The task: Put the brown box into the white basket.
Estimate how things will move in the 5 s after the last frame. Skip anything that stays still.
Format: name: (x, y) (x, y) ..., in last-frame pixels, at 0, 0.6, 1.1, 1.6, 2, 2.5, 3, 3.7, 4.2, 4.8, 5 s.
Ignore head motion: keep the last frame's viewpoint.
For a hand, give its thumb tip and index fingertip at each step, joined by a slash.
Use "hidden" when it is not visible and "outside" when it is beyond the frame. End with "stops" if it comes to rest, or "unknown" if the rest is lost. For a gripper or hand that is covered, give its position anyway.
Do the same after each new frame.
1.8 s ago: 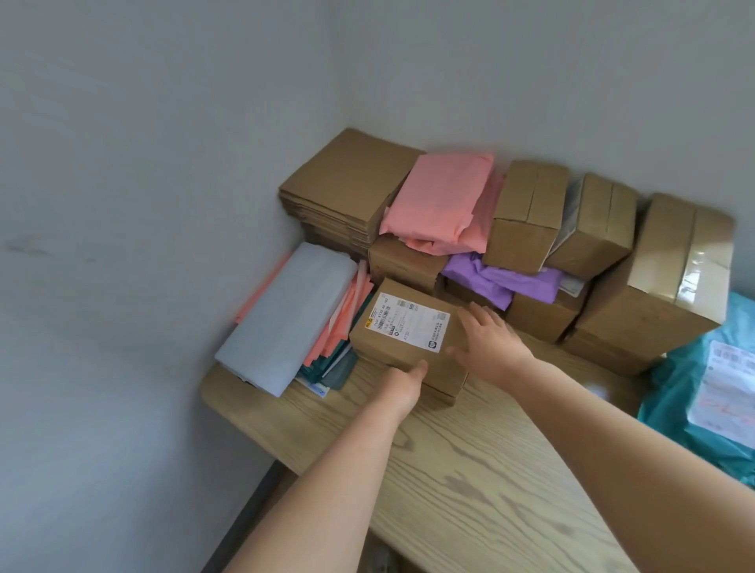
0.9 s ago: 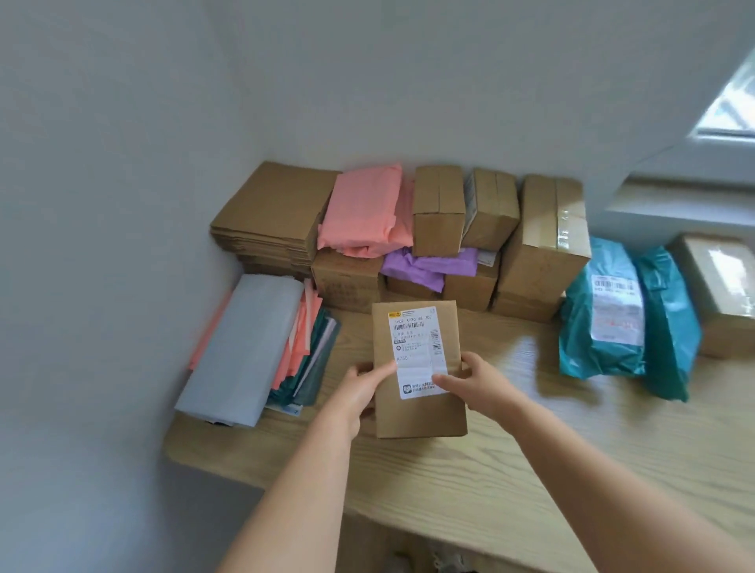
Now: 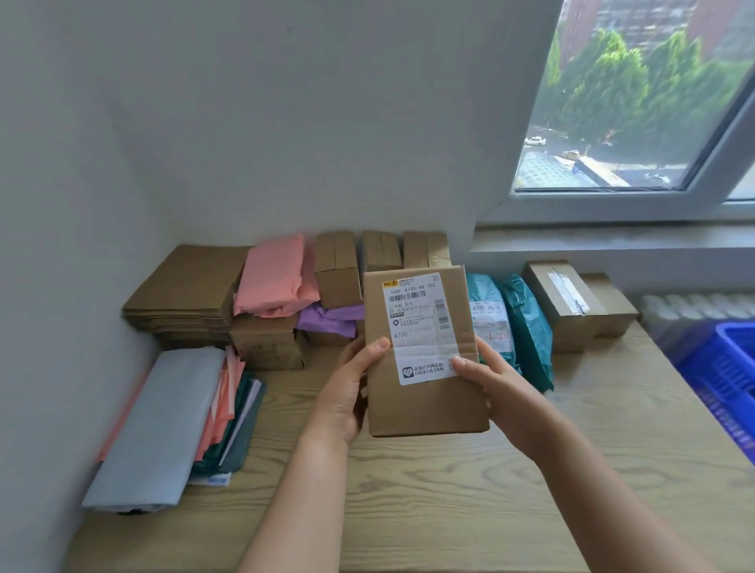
brown box with yellow-marked label: (425, 351) (439, 326) (530, 374) outside outside outside outside outside outside outside outside
left hand: (394, 346)/(387, 336) (400, 321)/(387, 304) (508, 377)/(495, 359) outside outside outside outside outside outside outside outside
right hand: (448, 363)/(450, 331) (464, 343)/(453, 308) (551, 388)/(546, 368) outside outside outside outside outside outside outside outside

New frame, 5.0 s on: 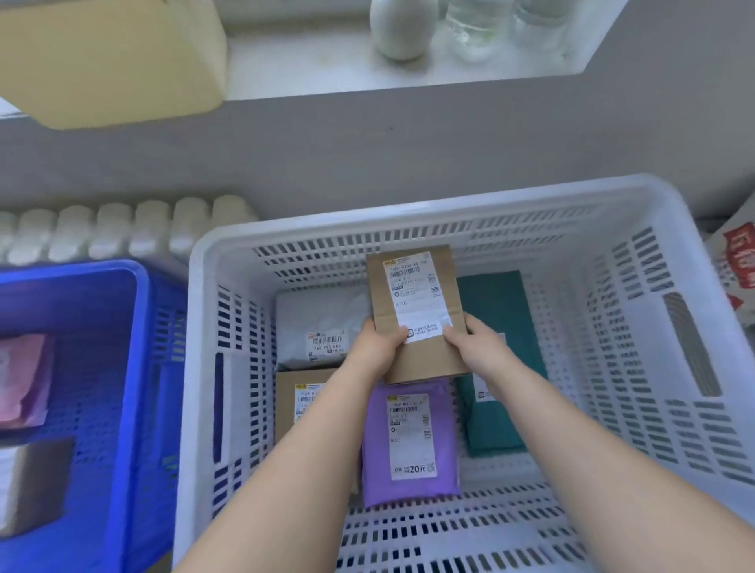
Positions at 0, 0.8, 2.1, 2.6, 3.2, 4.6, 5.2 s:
brown box with yellow-marked label: (418, 313) (424, 314) (376, 383) hidden hidden hidden hidden
left hand: (406, 331)/(393, 320) (404, 338)/(392, 321) (58, 424)/(20, 356) outside outside outside outside
right hand: (446, 325)/(439, 316) (454, 328)/(454, 320) (185, 356)/(210, 297) outside outside outside outside

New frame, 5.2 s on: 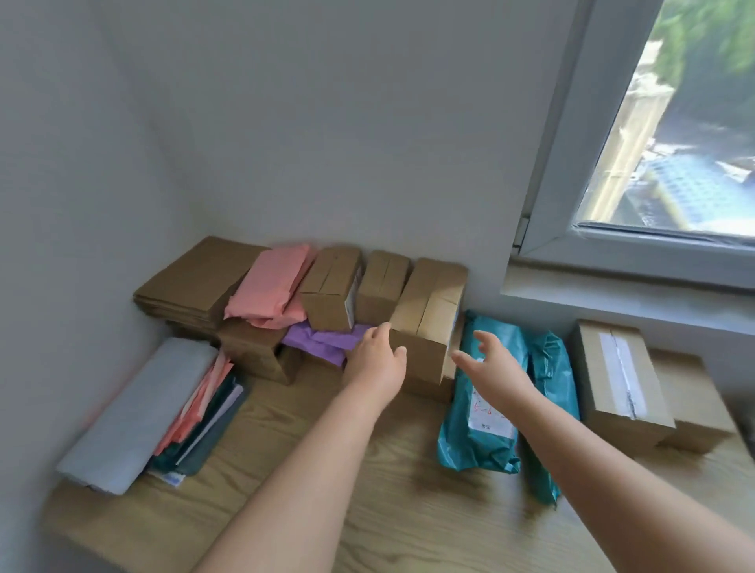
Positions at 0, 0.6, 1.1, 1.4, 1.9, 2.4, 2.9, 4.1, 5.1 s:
large brown box with red-marked label: (428, 317) (430, 316) (444, 333) (483, 344) (501, 355) (511, 376) (515, 383) hidden hidden
left hand: (400, 342)/(387, 317) (402, 323)/(388, 319) (429, 309)/(410, 335) (472, 336)/(451, 347) (448, 385)/(459, 359) (475, 402)/(482, 383) (477, 414)/(478, 367) unknown
right hand: (453, 348)/(476, 326) (429, 339)/(438, 334) (451, 355)/(457, 322) (509, 365)/(530, 341) (532, 406)/(560, 371) (573, 408)/(546, 378) (578, 435)/(556, 385) unknown

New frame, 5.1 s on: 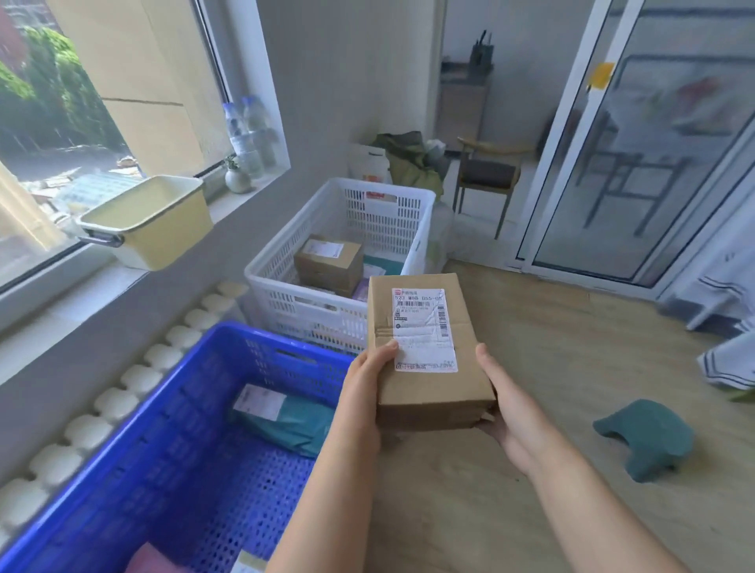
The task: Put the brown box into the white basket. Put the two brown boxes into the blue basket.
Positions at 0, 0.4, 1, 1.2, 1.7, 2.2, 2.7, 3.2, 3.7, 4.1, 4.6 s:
large brown box with red-marked label: (428, 348) (427, 241) (353, 212) (343, 228) (349, 279) (352, 294) (354, 294) (362, 272) hidden hidden hidden
left hand: (404, 347)/(401, 349) (406, 247)/(407, 252) (338, 230)/(343, 236) (330, 248)/(336, 247) (347, 297)/(334, 310) (359, 310)/(333, 300) (365, 312)/(338, 302) (324, 276)/(316, 278) (286, 423)/(266, 436) outside unknown
right hand: (475, 344)/(449, 358) (456, 236)/(441, 250) (371, 206)/(368, 215) (356, 223)/(354, 231) (362, 277)/(359, 281) (365, 289)/(349, 292) (366, 288)/(355, 289) (326, 255)/(320, 261) (295, 373)/(282, 380) outside outside

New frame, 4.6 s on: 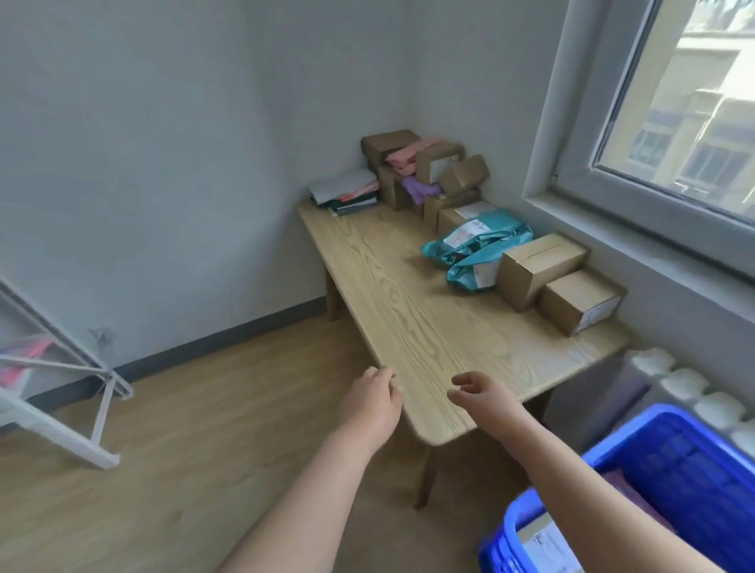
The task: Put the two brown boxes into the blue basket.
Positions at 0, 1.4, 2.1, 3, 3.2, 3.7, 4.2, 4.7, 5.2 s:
small narrow brown box with blue-marked label: (464, 175) (464, 175) (463, 176) (453, 185) (441, 187) (427, 194) (418, 190) (404, 218) (388, 246)
left hand: (396, 379)/(394, 367) (370, 173)/(375, 173) (427, 170)/(439, 162) (432, 167)/(436, 176) (424, 168)/(430, 179) (402, 172)/(420, 182) (395, 172)/(413, 183) (391, 206)/(398, 211) (380, 230)/(384, 239)
right hand: (448, 392)/(451, 379) (389, 177)/(399, 174) (444, 166)/(464, 171) (435, 177)/(452, 183) (420, 175)/(434, 182) (416, 181)/(433, 184) (408, 179)/(427, 183) (401, 215)/(405, 216) (392, 242)/(397, 251)

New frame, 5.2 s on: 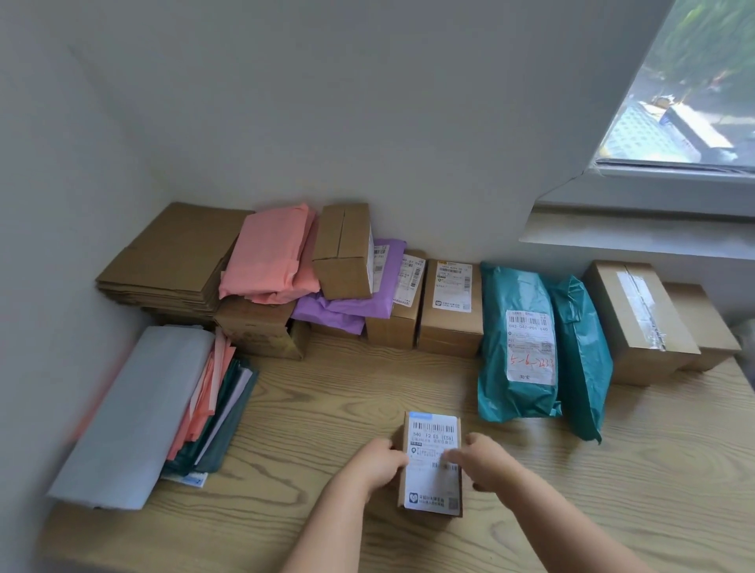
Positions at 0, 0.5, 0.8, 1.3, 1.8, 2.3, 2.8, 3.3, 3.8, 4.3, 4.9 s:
small narrow brown box with blue-marked label: (431, 463) (430, 461) (430, 461) (430, 461) (430, 461) (430, 461) (430, 461) (430, 461) (428, 464) (494, 455) outside
medium brown box with blue-marked label: (344, 249) (344, 249) (346, 249) (369, 270) (436, 313) (457, 355) (434, 360) (339, 422) (360, 460) (416, 429) outside
left hand: (410, 461)/(406, 455) (310, 268)/(303, 244) (315, 265)/(313, 255) (341, 250)/(335, 272) (397, 352)/(408, 314) (455, 370)/(427, 341) (419, 384)/(407, 337) (326, 420)/(321, 407) (350, 454)/(348, 447) (416, 433)/(416, 424) outside
right hand: (447, 458)/(454, 455) (371, 276)/(384, 263) (351, 271)/(369, 252) (405, 278)/(391, 268) (472, 341)/(463, 334) (534, 385)/(516, 379) (499, 399)/(476, 356) (470, 432)/(472, 433) (432, 469)/(435, 475) (492, 455)/(521, 443) outside

